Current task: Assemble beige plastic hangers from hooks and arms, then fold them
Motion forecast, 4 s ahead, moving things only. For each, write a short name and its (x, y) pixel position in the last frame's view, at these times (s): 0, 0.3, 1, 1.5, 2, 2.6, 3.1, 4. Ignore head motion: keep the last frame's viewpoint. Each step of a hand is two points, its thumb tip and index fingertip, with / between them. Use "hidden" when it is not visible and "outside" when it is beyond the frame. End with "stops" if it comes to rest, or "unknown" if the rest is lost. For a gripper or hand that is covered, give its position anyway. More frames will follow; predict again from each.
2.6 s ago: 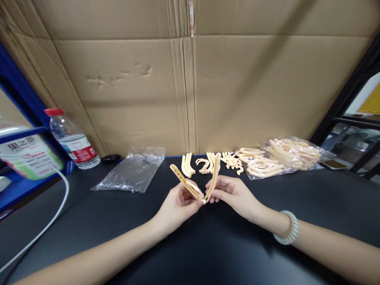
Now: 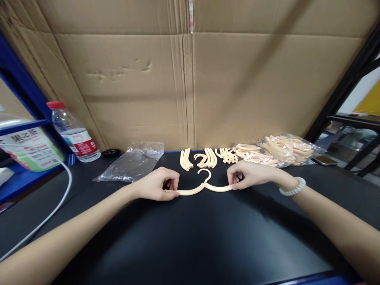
left hand: (176, 195)/(173, 195) (177, 192)/(171, 191) (176, 192)/(173, 191) (173, 177)/(169, 180) (180, 187)/(174, 184) (180, 193)/(171, 191) stops
right hand: (234, 189)/(233, 188) (233, 186)/(232, 187) (235, 187)/(233, 187) (228, 178)/(233, 183) (232, 185)/(233, 185) (235, 191)/(236, 186) (235, 191)/(236, 187) (233, 189)/(235, 186)

